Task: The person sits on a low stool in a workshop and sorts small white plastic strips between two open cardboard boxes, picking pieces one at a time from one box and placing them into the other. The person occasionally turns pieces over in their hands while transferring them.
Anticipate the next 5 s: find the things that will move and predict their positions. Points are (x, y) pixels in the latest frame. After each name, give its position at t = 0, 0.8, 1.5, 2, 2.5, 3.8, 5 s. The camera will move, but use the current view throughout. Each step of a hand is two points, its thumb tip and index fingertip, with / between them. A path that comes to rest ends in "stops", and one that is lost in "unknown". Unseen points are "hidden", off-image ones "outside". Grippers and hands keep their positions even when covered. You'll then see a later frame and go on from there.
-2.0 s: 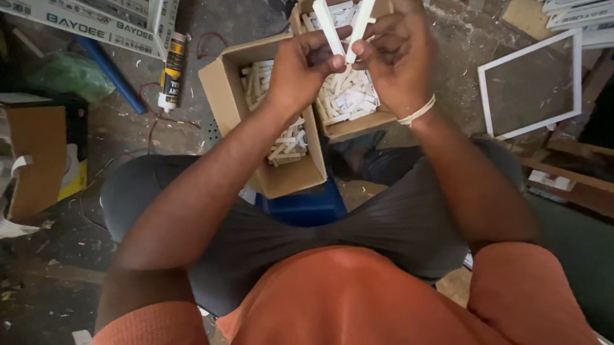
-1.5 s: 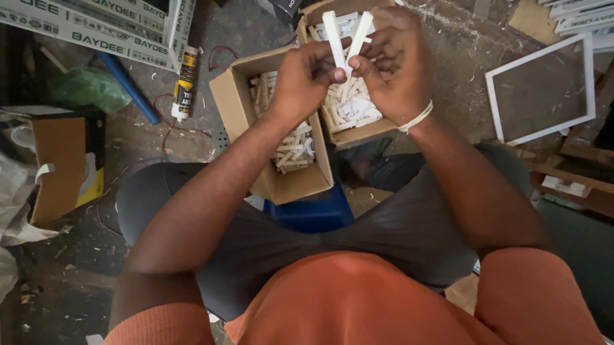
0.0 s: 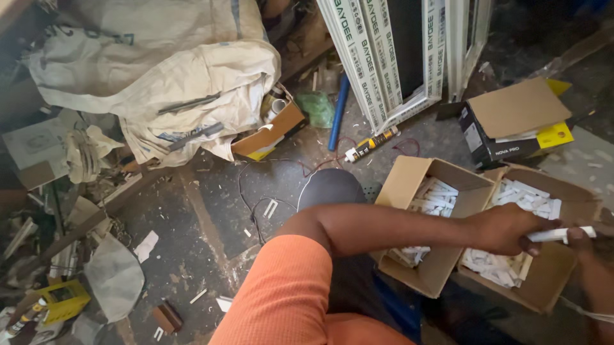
white plastic strip: (549, 236) (561, 210) (554, 198) hidden hidden hidden hidden
white plastic strip: (574, 233) (584, 219) (573, 214) hidden hidden hidden hidden
white plastic strip: hidden hidden hidden hidden hidden (539, 195) (526, 170)
white plastic strip: hidden hidden hidden hidden hidden (564, 193) (535, 192)
white plastic strip: hidden hidden hidden hidden hidden (571, 209) (567, 196)
left hand: (542, 255)/(571, 222) (550, 218)/(564, 209) (534, 196)/(535, 181) (487, 204)/(495, 191) (534, 206)/(545, 191) (559, 238)/(555, 207) (545, 191)/(530, 190)
right hand: (572, 222)/(568, 217) (601, 226)/(580, 219) (560, 228)/(566, 222) (495, 252)/(505, 233) (483, 246)/(513, 209) (562, 216)/(582, 190) (569, 203)/(567, 202)

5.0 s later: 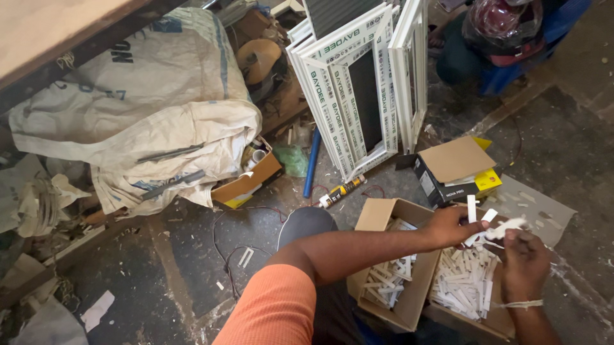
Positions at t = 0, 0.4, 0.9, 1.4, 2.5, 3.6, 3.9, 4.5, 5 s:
white plastic strip: (471, 208) (472, 207) (473, 208) (448, 209) (445, 229) (434, 211) (447, 218) (469, 238) (470, 245)
white plastic strip: (482, 226) (481, 225) (482, 225) (461, 227) (457, 246) (460, 218) (473, 211) (489, 218) (495, 226)
white plastic strip: (506, 228) (521, 228) (521, 230) (495, 261) (487, 235) (481, 234) (488, 235) (498, 237) (505, 244)
left hand: (488, 225)/(478, 225) (488, 223)/(479, 227) (491, 224)/(481, 227) (464, 226)/(463, 224) (451, 250)/(458, 244) (452, 234)/(452, 232) (467, 238)/(467, 230) (476, 246)/(483, 232) (479, 252)/(490, 236)
right hand: (508, 234)/(507, 233) (499, 238)/(518, 230) (500, 238)/(544, 224) (514, 239)/(501, 230) (484, 242)/(490, 236) (478, 243)/(486, 238) (478, 246)/(489, 241) (490, 250)/(494, 243) (487, 257)/(490, 246)

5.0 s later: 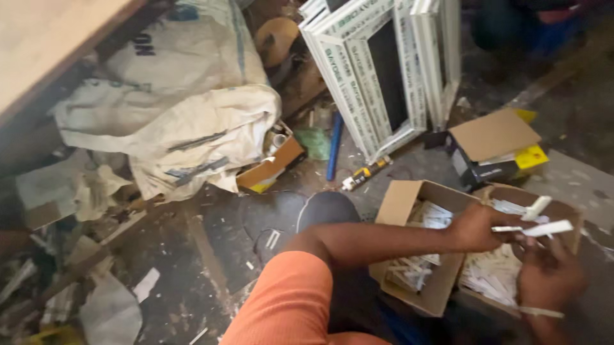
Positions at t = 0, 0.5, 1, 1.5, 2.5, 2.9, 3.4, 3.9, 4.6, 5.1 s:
white plastic strip: (507, 229) (507, 220) (498, 205) (489, 189) (486, 188) (507, 170) (501, 160) (506, 176) (487, 198) (482, 186)
white plastic strip: (536, 208) (538, 199) (523, 199) (513, 159) hidden hidden hidden hidden hidden hidden
white plastic strip: (548, 228) (554, 229) (547, 229) (571, 230) (584, 240) hidden hidden hidden hidden hidden
white plastic strip: hidden hidden hidden hidden hidden hidden hidden (541, 255) (512, 228) (482, 210)
white plastic strip: hidden hidden hidden hidden hidden hidden hidden (545, 223) (543, 209) (568, 202)
white plastic strip: hidden hidden hidden hidden hidden hidden hidden (579, 247) (564, 235) (595, 235)
left hand: (517, 237)/(530, 220) (513, 231)/(528, 224) (505, 229)/(517, 223) (493, 192)/(512, 186) (504, 210)/(503, 202) (516, 176)/(522, 169) (510, 165)/(513, 161) (501, 190)/(511, 184) (509, 230)/(498, 203) (484, 214)/(494, 199)
right hand: (526, 242)/(530, 230) (543, 241)/(551, 227) (535, 232)/(542, 223) (547, 232)/(560, 226) (594, 234)/(581, 223) (478, 240)/(493, 231) (480, 244)/(483, 252) (543, 236)/(541, 237) (531, 223)/(532, 228) (554, 220)/(567, 207)

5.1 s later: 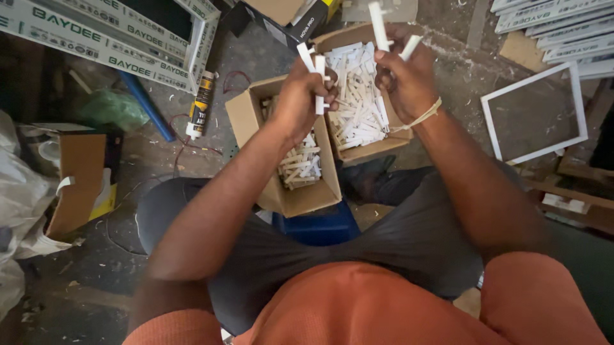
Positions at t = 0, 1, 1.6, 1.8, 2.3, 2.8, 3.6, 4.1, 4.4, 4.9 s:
white plastic strip: (306, 58) (304, 36) (319, 20) (347, 39) (349, 73) (330, 59) (319, 70) (326, 87) (333, 90) (356, 82)
white plastic strip: (319, 84) hidden hidden hidden hidden (349, 46) (336, 73) (345, 75) (352, 70) hidden
white plastic strip: (379, 26) hidden hidden hidden hidden (390, 60) (365, 75) (353, 71) (358, 68) (381, 59)
white plastic strip: (410, 47) hidden hidden (386, 52) (391, 63) (412, 50) (394, 81) (381, 90) (385, 95) (414, 83)
left hand: (323, 88)/(323, 64) (325, 28)/(327, 46) (346, 17)/(342, 21) (357, 48)/(352, 36) (365, 82)/(361, 81) (349, 60)/(341, 47) (336, 71)/(339, 66) (346, 82)/(340, 75) (350, 85)/(343, 71) (362, 90)/(359, 65)
right hand: (377, 53)/(381, 32) (368, 124)/(370, 103) (364, 103)/(377, 82) (362, 68)/(372, 68) (369, 72)/(365, 70) (391, 62)/(385, 40) (365, 81)/(372, 73) (351, 91)/(358, 79) (357, 93)/(361, 81) (380, 85)/(385, 75)

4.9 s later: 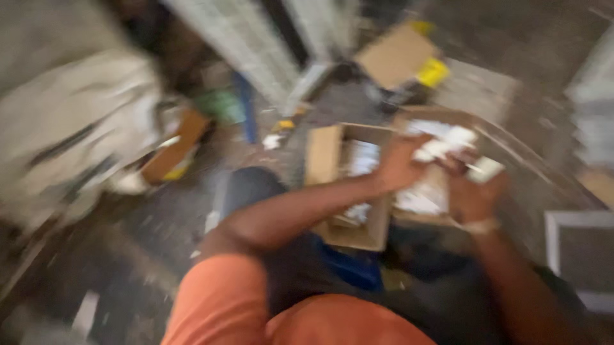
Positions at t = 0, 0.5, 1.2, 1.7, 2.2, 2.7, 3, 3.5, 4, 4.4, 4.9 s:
white plastic strip: (429, 151) (430, 141) (432, 127) (410, 140) (401, 139) (395, 152) (395, 136) (393, 135) (390, 131) (390, 129) (399, 147)
white plastic strip: hidden hidden hidden (418, 145) (409, 141) (414, 141) (417, 143) (424, 146) (420, 140) (420, 138) (434, 148)
white plastic strip: (459, 140) (471, 141) (460, 128) (428, 136) hidden hidden hidden hidden hidden hidden hidden
white plastic strip: (485, 171) (486, 156) (488, 137) (455, 154) (465, 147) (443, 152) (434, 149) (439, 148) (444, 145) (442, 146) (440, 154)
left hand: (432, 160)/(436, 139) (471, 153)/(487, 124) (434, 137)/(436, 126) (431, 103)/(452, 116) (422, 120)/(449, 123) (424, 157)/(440, 139) (415, 154)/(423, 140) (420, 149)/(424, 140) (417, 143)/(419, 135) (416, 143)/(415, 137) (415, 150)/(430, 140)
right hand: (450, 161)/(458, 155) (466, 143)/(461, 142) (461, 134)/(464, 134) (430, 149)/(434, 141) (470, 146)/(461, 138) (442, 155)/(448, 142) (433, 155)/(443, 144) (438, 151)/(447, 143) (442, 154)/(451, 145) (441, 153)/(450, 146) (434, 160)/(446, 154)

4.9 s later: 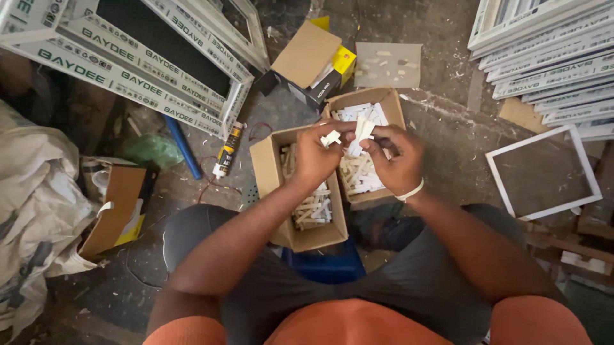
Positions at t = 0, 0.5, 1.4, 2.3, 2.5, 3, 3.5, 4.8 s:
white plastic strip: (330, 139) (319, 133) (334, 147) (295, 105) (298, 109) (319, 130) (262, 63) (226, 95)
white plastic strip: (361, 129) (350, 125) (365, 132) (316, 128) (320, 132) hidden hidden hidden
white plastic strip: (367, 133) (369, 133) (372, 131) (342, 157) (345, 147) (356, 119) hidden hidden
left hand: (346, 137)/(354, 123) (344, 126)/(346, 118) (342, 150)/(360, 125) (317, 98)/(323, 75) (324, 103)/(330, 74) (328, 106)/(343, 92) (266, 47)/(261, 46) (214, 74)/(240, 69)
right hand: (364, 141)/(372, 132) (370, 138)/(377, 128) (367, 141)/(373, 135) (348, 152)/(349, 144) (350, 148)/(347, 148) (356, 141)/(359, 135) (358, 168)/(354, 131) (399, 171)/(404, 143)

